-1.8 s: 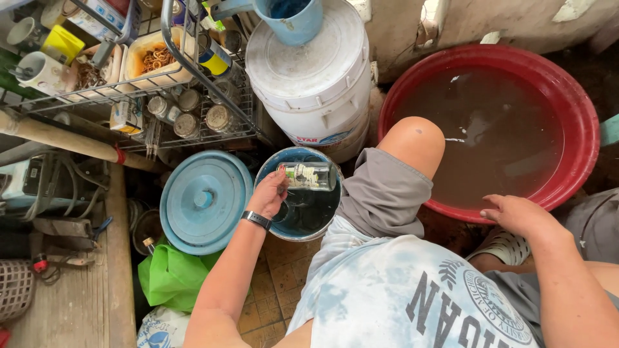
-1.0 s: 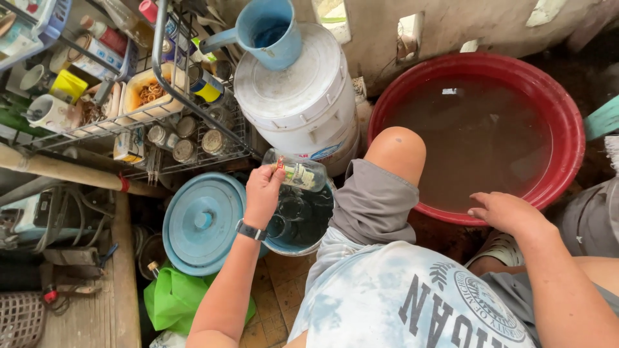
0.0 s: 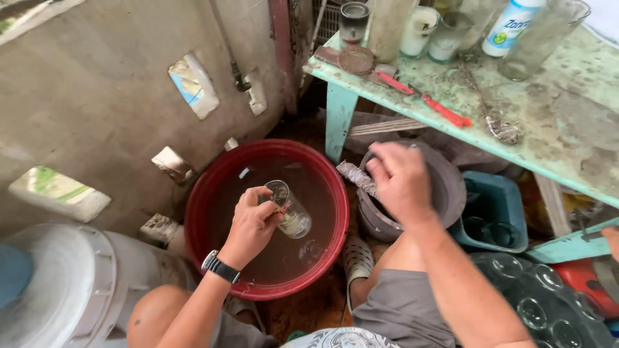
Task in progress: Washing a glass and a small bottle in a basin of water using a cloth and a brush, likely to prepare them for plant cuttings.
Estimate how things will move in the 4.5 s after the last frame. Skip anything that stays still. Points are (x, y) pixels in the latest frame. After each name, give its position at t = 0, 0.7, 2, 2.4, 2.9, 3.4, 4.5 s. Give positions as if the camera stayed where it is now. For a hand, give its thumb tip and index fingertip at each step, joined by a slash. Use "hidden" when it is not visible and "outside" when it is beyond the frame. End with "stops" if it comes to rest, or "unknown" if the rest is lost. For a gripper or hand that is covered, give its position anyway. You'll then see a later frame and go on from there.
clear glass with paper label: (288, 209) (274, 205) (251, 192) (252, 194) (259, 199) (261, 201) (266, 204)
red-handled scraping knife: (445, 111) (395, 89) (279, 162) hidden hidden hidden hidden
left hand: (282, 215)/(274, 214) (248, 199)/(248, 208) (228, 180)/(249, 179) (234, 181)/(258, 179) (243, 184)/(260, 179) (246, 187)/(259, 179) (253, 188)/(263, 181)
right hand: (369, 160)/(370, 147) (411, 98)/(404, 99) (292, 171)/(286, 157) (286, 194)/(272, 179) (287, 193)/(268, 177) (286, 200)/(266, 183) (295, 191)/(281, 177)

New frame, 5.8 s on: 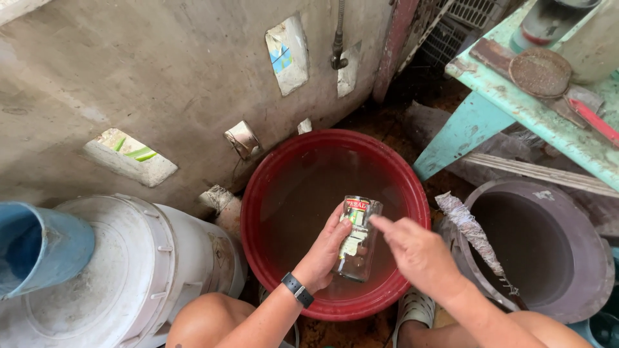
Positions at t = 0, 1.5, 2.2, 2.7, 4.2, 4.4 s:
clear glass with paper label: (357, 239) (351, 228) stops
left hand: (351, 220)/(353, 201) (339, 208)/(342, 193) (340, 212)/(343, 193) (345, 213)/(350, 200) (341, 207)/(353, 200) (342, 209)/(349, 201)
right hand: (389, 237)/(370, 220) (377, 256)/(355, 254) (381, 250)/(355, 240) (390, 233)/(368, 226) (378, 259)/(357, 246) (392, 226)/(372, 215)

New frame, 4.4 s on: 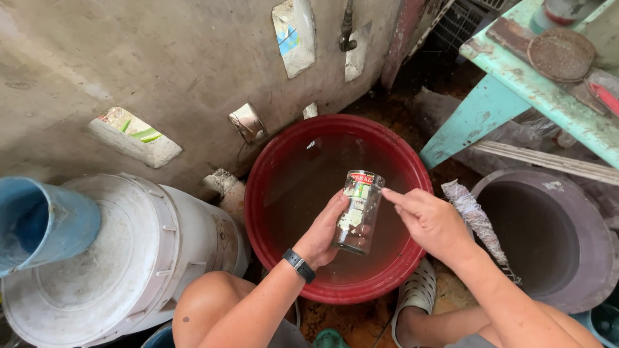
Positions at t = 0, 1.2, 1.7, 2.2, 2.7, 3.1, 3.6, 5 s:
right hand: (397, 215)/(378, 203) (398, 216)/(382, 200) (402, 217)/(383, 203) (397, 225)/(375, 217) (394, 217)/(377, 213) (404, 209)/(385, 198) (407, 205)/(391, 190) (390, 223)/(370, 214)

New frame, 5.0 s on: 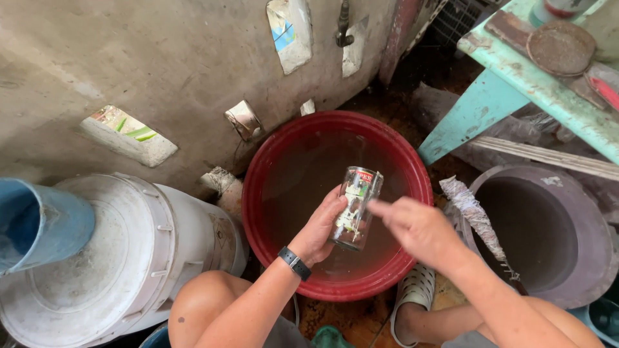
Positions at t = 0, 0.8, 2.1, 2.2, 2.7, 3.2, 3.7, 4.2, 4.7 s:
right hand: (387, 220)/(367, 211) (397, 208)/(379, 193) (388, 223)/(365, 214) (380, 238)/(356, 232) (393, 206)/(376, 194) (394, 208)/(377, 195) (406, 192)/(393, 178) (389, 203)/(378, 186) (384, 220)/(364, 210)

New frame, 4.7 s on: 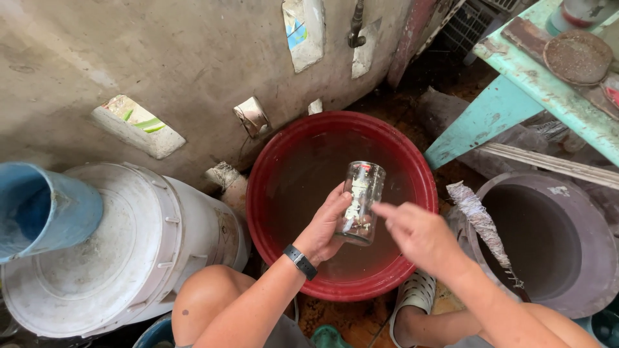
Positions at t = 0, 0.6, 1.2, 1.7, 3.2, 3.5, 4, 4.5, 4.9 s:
red-handled scraping knife: hidden (378, 196) hidden hidden hidden (389, 185) (395, 178) (391, 185) (407, 224)
left hand: (353, 193)/(354, 181) (352, 194)/(354, 186) (355, 196)/(359, 188) (356, 196)/(360, 188) (360, 201)/(362, 192) (360, 203)/(362, 192) (360, 203)/(360, 192) (354, 195)/(353, 185) (352, 195)/(354, 188)
right hand: (391, 222)/(371, 212) (399, 213)/(382, 201) (394, 219)/(373, 213) (401, 210)/(385, 204) (399, 207)/(385, 194) (402, 204)/(388, 192) (407, 198)/(395, 182) (404, 208)/(389, 186) (403, 201)/(395, 191)

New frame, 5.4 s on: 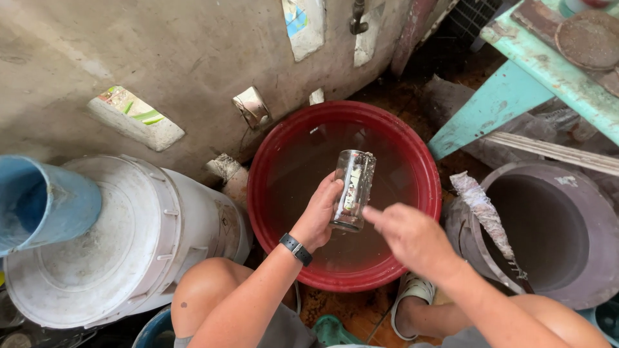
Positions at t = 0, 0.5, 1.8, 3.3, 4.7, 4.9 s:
clear glass with paper label: (352, 190) (364, 198) stops
left hand: (343, 178)/(345, 171) (357, 184)/(361, 174) (359, 188)/(363, 176) (354, 190)/(353, 174) stops
right hand: (381, 225)/(369, 218) (396, 204)/(382, 192) (404, 198)/(392, 185) (386, 224)/(367, 217) (396, 221)/(377, 212) (399, 213)/(379, 203)

